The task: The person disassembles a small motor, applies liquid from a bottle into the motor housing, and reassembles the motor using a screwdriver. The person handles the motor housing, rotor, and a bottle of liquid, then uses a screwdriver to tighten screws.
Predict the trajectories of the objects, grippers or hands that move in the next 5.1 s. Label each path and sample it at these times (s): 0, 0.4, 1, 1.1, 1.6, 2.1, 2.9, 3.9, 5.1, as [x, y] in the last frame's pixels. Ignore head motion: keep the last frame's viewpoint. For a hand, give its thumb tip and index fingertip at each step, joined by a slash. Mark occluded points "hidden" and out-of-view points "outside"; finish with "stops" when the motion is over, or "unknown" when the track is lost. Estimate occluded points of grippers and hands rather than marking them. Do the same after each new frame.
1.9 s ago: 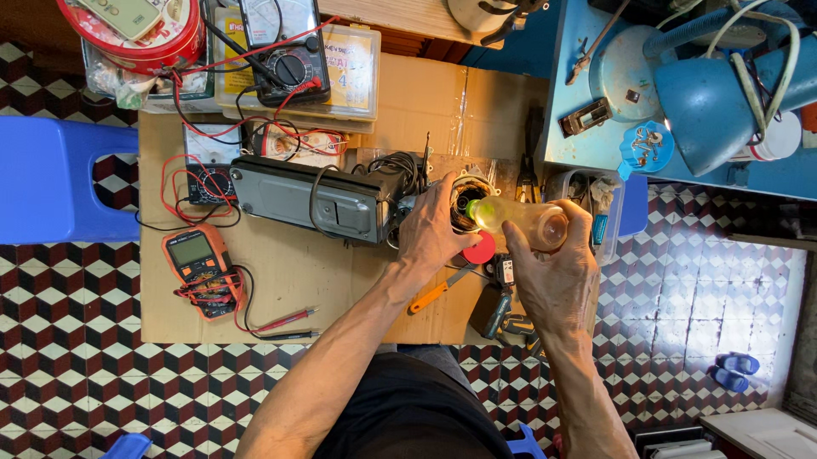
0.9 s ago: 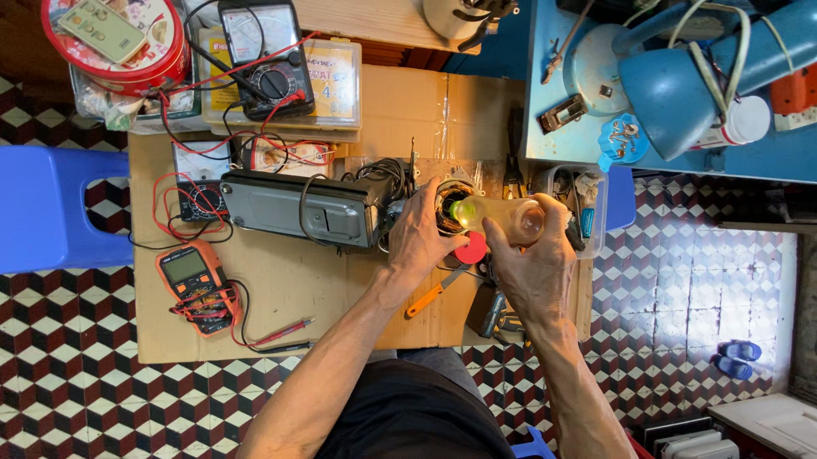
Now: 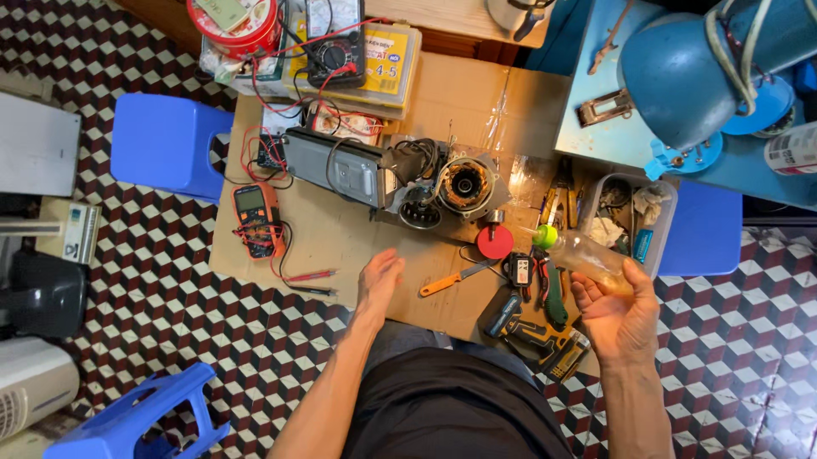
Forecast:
clear plastic oil bottle with green cap: [587, 259] [557, 291] [497, 277] [490, 275] [474, 263] [468, 263] [462, 259] [453, 241] [451, 244]
round metal motor end cap: [420, 210] [420, 212] [428, 229] [429, 231] [430, 232] [428, 236] [430, 233] [430, 229] [426, 227]
left hand: [402, 259]/[394, 247] [415, 212]/[410, 203] [420, 237]/[418, 227] [416, 240]/[421, 229] [422, 245]/[420, 232] [418, 248]/[424, 236] [419, 247]/[425, 229] [421, 244]/[424, 223] [418, 237]/[425, 230]
right hand: [630, 264]/[608, 255] [602, 295]/[580, 285] [519, 294]/[538, 283] [504, 286]/[530, 278] [468, 271]/[510, 261] [460, 269]/[500, 258] [455, 266]/[492, 247] [443, 246]/[478, 222] [443, 251]/[479, 230]

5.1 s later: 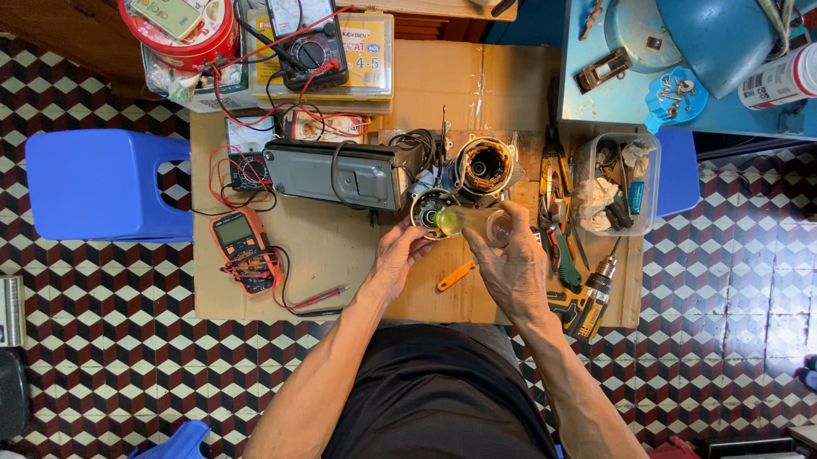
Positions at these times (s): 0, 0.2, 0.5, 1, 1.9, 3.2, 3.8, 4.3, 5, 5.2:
clear plastic oil bottle with green cap: [475, 224] [477, 226] [482, 224] [477, 221] [485, 223] [477, 218] [482, 225] [479, 223] [566, 287] [634, 305]
left hand: [422, 227]/[424, 218] [422, 228]/[425, 219] [422, 228]/[425, 218] [422, 228]/[421, 214] [423, 228]/[426, 217] [422, 230]/[423, 216] [423, 229]/[425, 217] [424, 227]/[424, 213] [414, 237]/[412, 231] [410, 236]/[409, 232]
right hand: [468, 233]/[500, 205] [471, 234]/[501, 205] [477, 231]/[505, 203] [469, 230]/[499, 200] [480, 232]/[513, 205] [475, 224]/[506, 199] [478, 231]/[508, 207] [471, 231]/[505, 202] [603, 310]/[577, 296] [655, 341]/[616, 306]

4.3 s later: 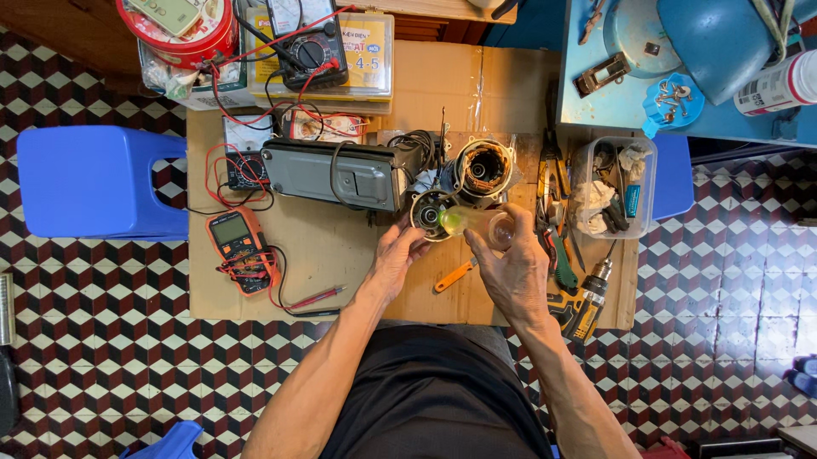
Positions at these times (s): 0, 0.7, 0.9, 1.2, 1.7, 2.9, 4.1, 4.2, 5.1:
clear plastic oil bottle with green cap: [477, 226] [571, 292] [643, 312] outside [567, 79] outside outside stops
round metal motor end cap: [433, 215] [425, 223] [422, 226] [417, 226] [422, 221] [435, 231] [435, 231] [434, 229] [427, 223]
left hand: [422, 228]/[422, 215] [411, 238]/[410, 233] [407, 237]/[407, 233] [405, 236]/[405, 233] [410, 232]/[408, 217] [423, 235]/[421, 219] [419, 240]/[424, 237] [418, 239]/[422, 236] [412, 235]/[410, 219]
right hand: [470, 234]/[503, 205] [599, 313]/[573, 299] [650, 345]/[612, 309] [761, 280]/[742, 231] [523, 105]/[541, 82] outside [635, 5]/outside [634, 18]/outside [555, 259]/[549, 254]

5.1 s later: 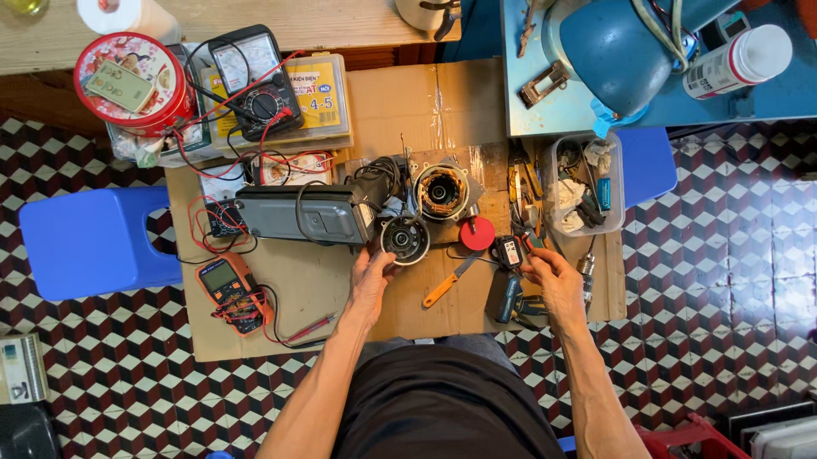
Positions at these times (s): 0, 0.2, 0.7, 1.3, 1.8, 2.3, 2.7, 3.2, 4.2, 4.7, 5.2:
metal motor rotor with shaft: [470, 213] [470, 213] [470, 213] [470, 213] [470, 202] [476, 200] [510, 240] [512, 266] [485, 284] [484, 285] [468, 268]
left hand: [390, 255]/[388, 238] [390, 254]/[382, 241] [389, 254]/[376, 241] [388, 257]/[379, 244] [389, 256]/[380, 244] [390, 253]/[381, 238] [397, 250]/[380, 237] [405, 242]/[381, 228] [404, 246]/[381, 230] [392, 243]/[373, 230] [386, 249]/[383, 239]
right hand: [537, 258]/[531, 252] [529, 252]/[524, 245] [508, 254]/[502, 246] [487, 232]/[486, 226] [457, 199]/[467, 191] [468, 193]/[483, 182] [521, 238]/[524, 222] [517, 276]/[523, 246] [485, 292]/[496, 261] [482, 293]/[492, 263] [461, 279]/[474, 249]

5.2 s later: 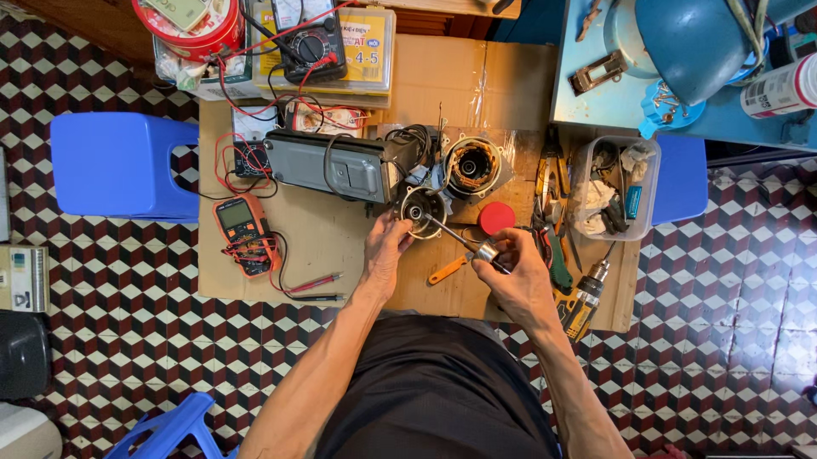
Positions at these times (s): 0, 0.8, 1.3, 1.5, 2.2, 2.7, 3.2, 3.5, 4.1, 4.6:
metal motor rotor with shaft: [486, 255] [495, 241] [506, 244] [508, 244] [478, 237] [473, 233] [469, 233] [463, 229] [448, 226] [440, 220]
left hand: [406, 222]/[404, 213] [400, 216]/[413, 219] [398, 215]/[411, 223] [403, 219]/[413, 220] [408, 227]/[408, 212] [412, 229]/[409, 212] [415, 233]/[404, 213] [419, 236]/[406, 215] [424, 238]/[406, 216] [427, 237]/[406, 215]
right hand: [478, 264]/[496, 238] [485, 250]/[508, 224] [500, 249]/[522, 227] [500, 250]/[522, 228] [468, 247]/[492, 221] [464, 243]/[486, 218] [463, 247]/[477, 217] [455, 239]/[475, 213] [442, 232]/[459, 212] [436, 225]/[445, 217]

